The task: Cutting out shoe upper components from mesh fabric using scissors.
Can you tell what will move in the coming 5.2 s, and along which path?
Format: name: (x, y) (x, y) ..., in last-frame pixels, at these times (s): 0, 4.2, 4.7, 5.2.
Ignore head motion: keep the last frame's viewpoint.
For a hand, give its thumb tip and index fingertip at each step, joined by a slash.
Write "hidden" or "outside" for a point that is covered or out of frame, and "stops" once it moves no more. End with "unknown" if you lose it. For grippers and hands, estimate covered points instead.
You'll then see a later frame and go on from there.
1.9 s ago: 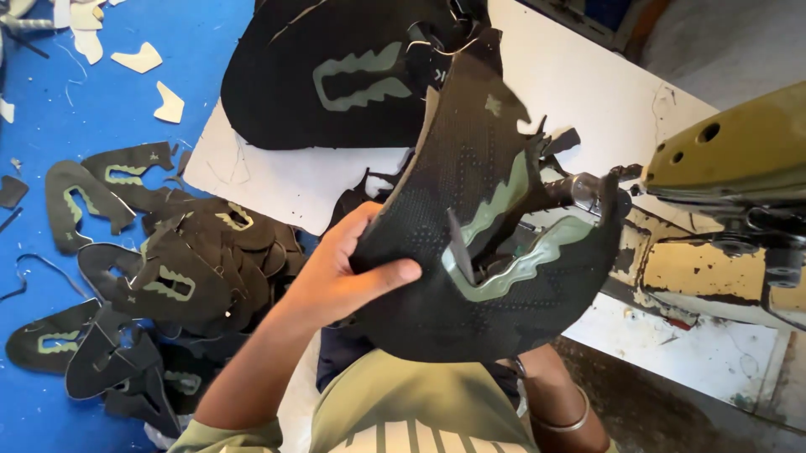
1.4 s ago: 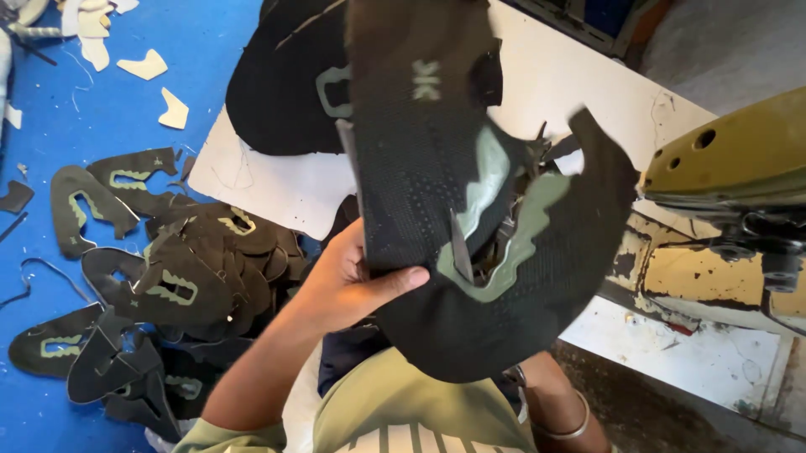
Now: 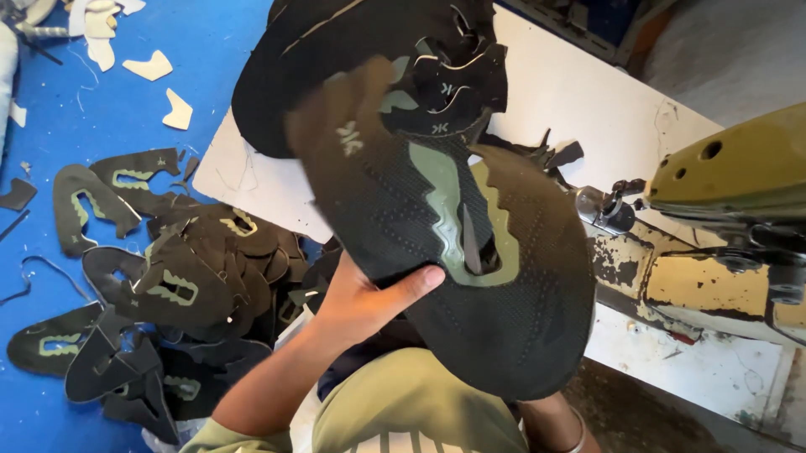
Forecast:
black mesh shoe upper with green trim: (460, 239) (451, 284) (454, 286) (441, 291)
left hand: (435, 274)/(431, 236) (427, 272)/(431, 253) (427, 269)/(431, 249) (404, 246)/(401, 229)

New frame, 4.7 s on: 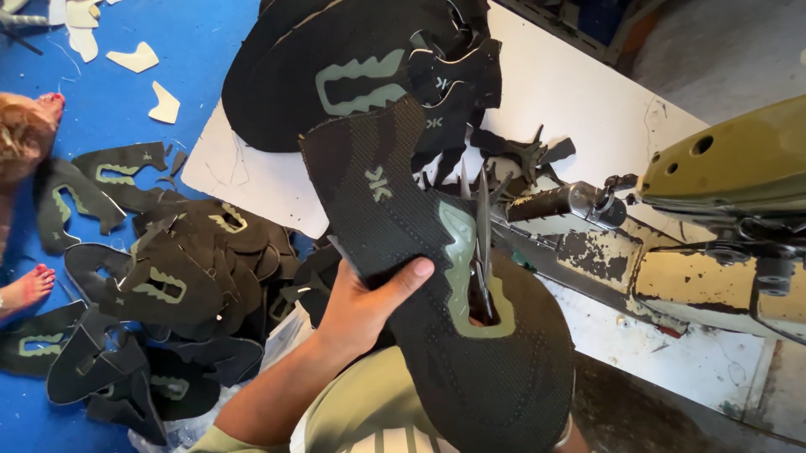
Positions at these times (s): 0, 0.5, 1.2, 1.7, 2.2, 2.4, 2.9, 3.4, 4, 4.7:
metal scissors: hidden hidden (461, 256) (461, 254) (430, 302) (438, 302) (463, 292) (495, 285) (482, 281) (463, 287)
black mesh shoe upper with green trim: (451, 283) (439, 289) (424, 291) (419, 303) (203, 299) (79, 271) (165, 249) stops
black mesh shoe upper with green trim: (345, 83) (345, 83) (345, 83) (345, 83) (345, 83) (345, 83) (345, 83) (334, 81) (351, 160) (371, 203)
left hand: (422, 267)/(426, 247) (399, 244)/(396, 227) (391, 250)/(389, 236) (394, 255)/(392, 234) (159, 273)/(117, 242) (69, 288)/(23, 280) (335, 151)/(314, 154) (329, 136)/(325, 108) (355, 221)/(358, 184) (404, 273)/(402, 250)

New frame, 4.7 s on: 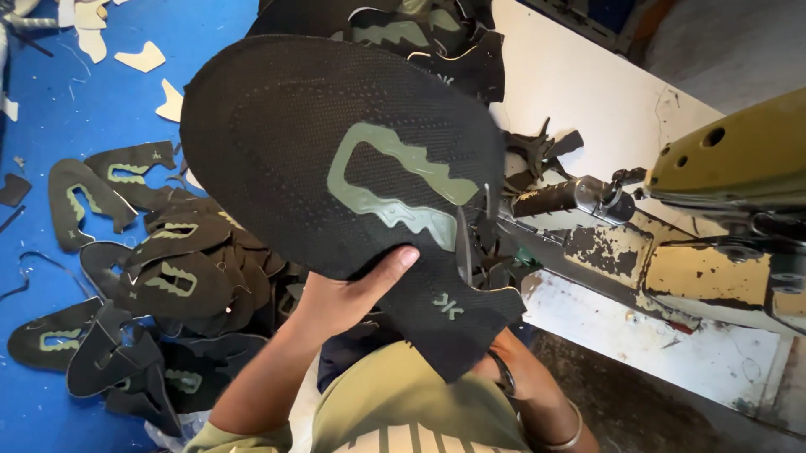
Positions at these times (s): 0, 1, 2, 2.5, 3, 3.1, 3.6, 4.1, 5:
metal scissors: (469, 274) (468, 277) (477, 301) (465, 302) (477, 312) (474, 313) (469, 309) (481, 308) (471, 303)
black mesh shoe upper with green trim: (371, 182) (380, 174) (405, 184) (416, 198) (443, 216) (443, 216) (438, 221) (443, 221) (445, 235)
left hand: (408, 258)/(405, 235) (398, 241)/(397, 215) (386, 228)/(383, 203) (394, 241)/(394, 220) (413, 254)/(410, 214) (414, 254)/(414, 215) (416, 263)/(418, 210) (424, 270)/(421, 232) (421, 264)/(424, 216)
right hand: (458, 359)/(437, 302) (451, 361)/(437, 318) (451, 371)/(441, 348) (456, 361)/(473, 364) (468, 368)/(457, 352) (465, 367)/(461, 352) (460, 367)/(468, 357) (463, 344)/(444, 318) (459, 358)/(456, 345)

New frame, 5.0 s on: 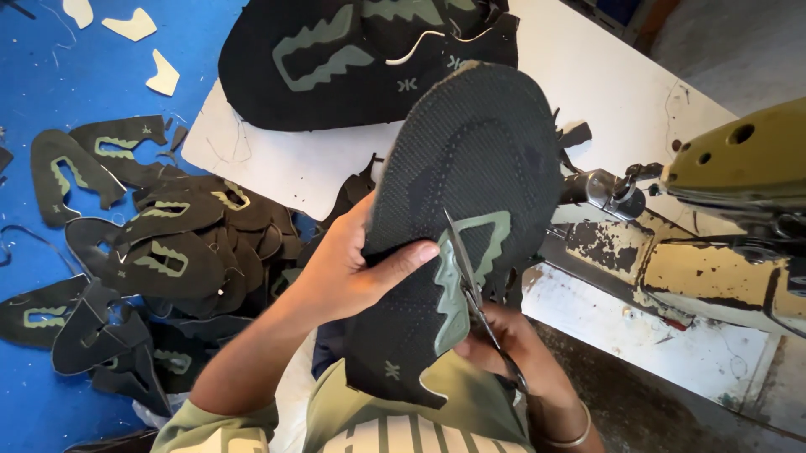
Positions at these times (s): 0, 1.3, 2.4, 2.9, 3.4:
metal scissors: (472, 296) (489, 271) (477, 241) (488, 233) (469, 243)
black mesh shoe upper with green trim: (460, 226) (472, 227) (477, 220) (486, 228) (477, 231)
left hand: (430, 255)/(434, 206) (442, 249)/(435, 201) (413, 228)/(402, 166) (430, 255)/(425, 221) (413, 240)/(413, 182)
right hand: (460, 351)/(455, 337) (491, 341)/(435, 286) (505, 294)/(488, 250) (475, 310)/(471, 277) (509, 286)/(489, 265)

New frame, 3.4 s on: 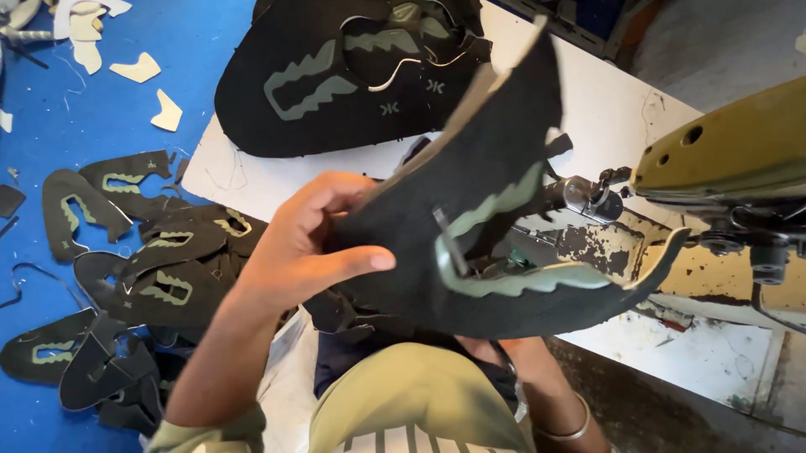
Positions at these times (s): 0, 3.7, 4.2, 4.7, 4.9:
metal scissors: (456, 258) hidden hidden (469, 243) (473, 250)
black mesh shoe upper with green trim: (447, 245) (444, 257) (449, 263) (445, 266) (448, 277)
left hand: (386, 258)/(384, 204) (420, 253)/(411, 226) (422, 253)/(420, 242) (410, 238)/(412, 227) (414, 244)/(409, 227)

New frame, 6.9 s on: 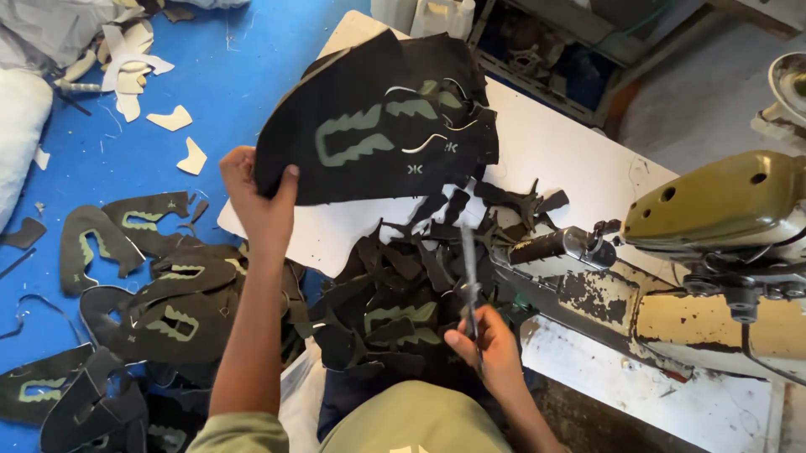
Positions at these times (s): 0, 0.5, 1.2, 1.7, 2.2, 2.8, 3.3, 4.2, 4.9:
metal scissors: (472, 296) (540, 275) (476, 363) (476, 354) (471, 285) (464, 289) (477, 307) (479, 300) (464, 327)
black mesh shoe upper with green trim: (355, 138) (429, 246) (394, 199) (376, 192) (393, 208) (397, 215) (421, 225) (422, 222) (416, 227)
left hand: (296, 172)/(254, 155) (407, 318)/(396, 263) (401, 266)/(392, 234) (404, 265)/(397, 245) (425, 278)/(421, 258) (412, 271)/(409, 253) (425, 288)/(425, 273) (426, 285)/(427, 269) (392, 254)/(390, 230)
right hand: (450, 334)/(464, 330) (448, 303)/(472, 271) (450, 374)/(440, 345) (458, 369)/(445, 348) (435, 378)/(431, 322) (454, 372)/(462, 319) (460, 333)/(443, 312) (451, 350)/(448, 302) (451, 374)/(444, 341)

